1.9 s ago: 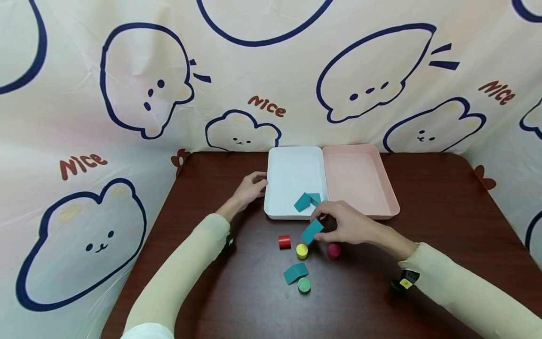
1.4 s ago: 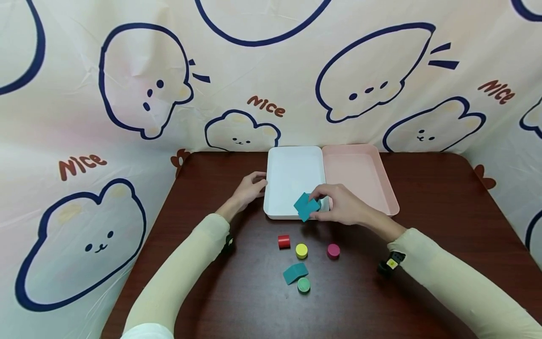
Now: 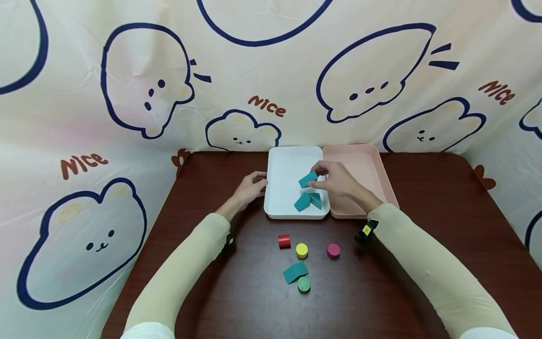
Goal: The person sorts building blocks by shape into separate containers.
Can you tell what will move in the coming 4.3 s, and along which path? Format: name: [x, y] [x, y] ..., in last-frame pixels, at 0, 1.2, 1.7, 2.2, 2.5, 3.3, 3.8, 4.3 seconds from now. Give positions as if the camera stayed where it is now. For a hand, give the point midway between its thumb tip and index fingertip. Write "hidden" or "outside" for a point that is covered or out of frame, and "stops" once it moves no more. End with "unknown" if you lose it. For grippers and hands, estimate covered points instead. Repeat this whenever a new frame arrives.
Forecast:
right hand: [304, 180] [304, 180] [303, 182] [297, 190] [292, 198] [283, 224] [280, 241] [281, 255]

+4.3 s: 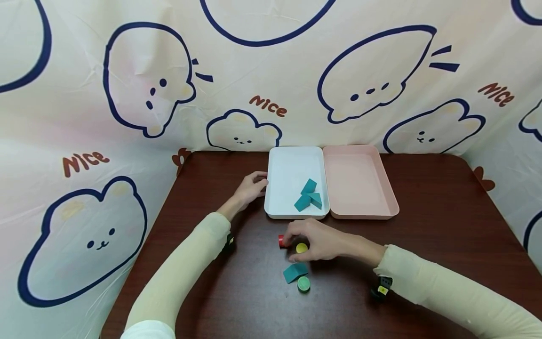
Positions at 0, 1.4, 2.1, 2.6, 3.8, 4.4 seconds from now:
teal polygonal block: [296, 272] [295, 272] [294, 266] [293, 262] [287, 244] [288, 224]
right hand: [282, 254] [287, 268] [287, 267] [286, 264] [280, 245] [283, 226]

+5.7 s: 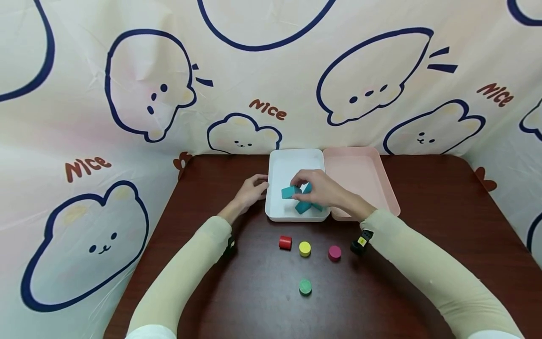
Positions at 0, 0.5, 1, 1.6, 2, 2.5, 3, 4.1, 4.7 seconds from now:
right hand: [286, 192] [287, 187] [288, 187] [289, 186] [291, 182] [296, 181] [301, 181] [335, 172] [361, 169]

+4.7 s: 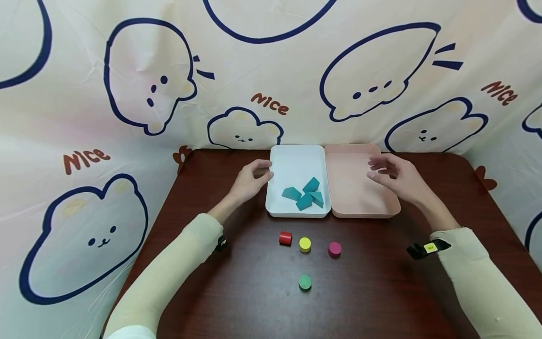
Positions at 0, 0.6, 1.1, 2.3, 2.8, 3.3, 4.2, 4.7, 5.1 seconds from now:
red cylinder block: [285, 238] [285, 238] [285, 238] [285, 238] [286, 239] [287, 238] [301, 220] [319, 197] [333, 191]
left hand: [267, 168] [291, 187] [296, 211] [285, 237] [285, 238] [286, 240] [300, 222] [318, 199] [332, 192]
right hand: [363, 166] [376, 164] [384, 164] [380, 172] stops

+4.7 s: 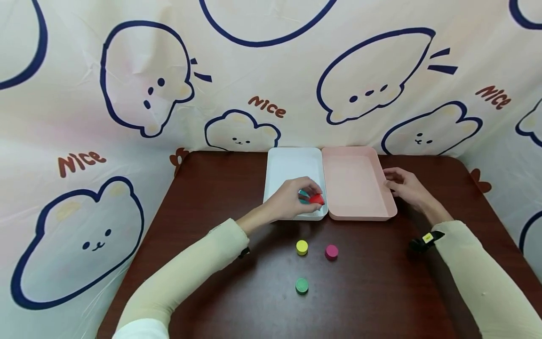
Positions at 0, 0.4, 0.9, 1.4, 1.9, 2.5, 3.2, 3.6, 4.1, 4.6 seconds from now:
red cylinder block: [316, 200] [330, 193] [337, 188] [341, 202] [342, 206] stops
left hand: [315, 202] [329, 194] [335, 190] [340, 204] [340, 208] [340, 207] [335, 218] [332, 233] [329, 245] [328, 252]

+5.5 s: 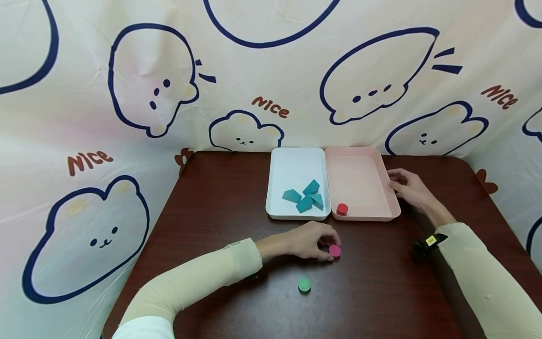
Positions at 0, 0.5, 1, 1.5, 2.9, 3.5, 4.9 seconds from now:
magenta cylinder block: [335, 251] [337, 244] [341, 226] [343, 203] [344, 190] [336, 201] [336, 201]
left hand: [330, 253] [332, 246] [338, 228] [339, 205] [341, 191] [340, 191] [322, 217]

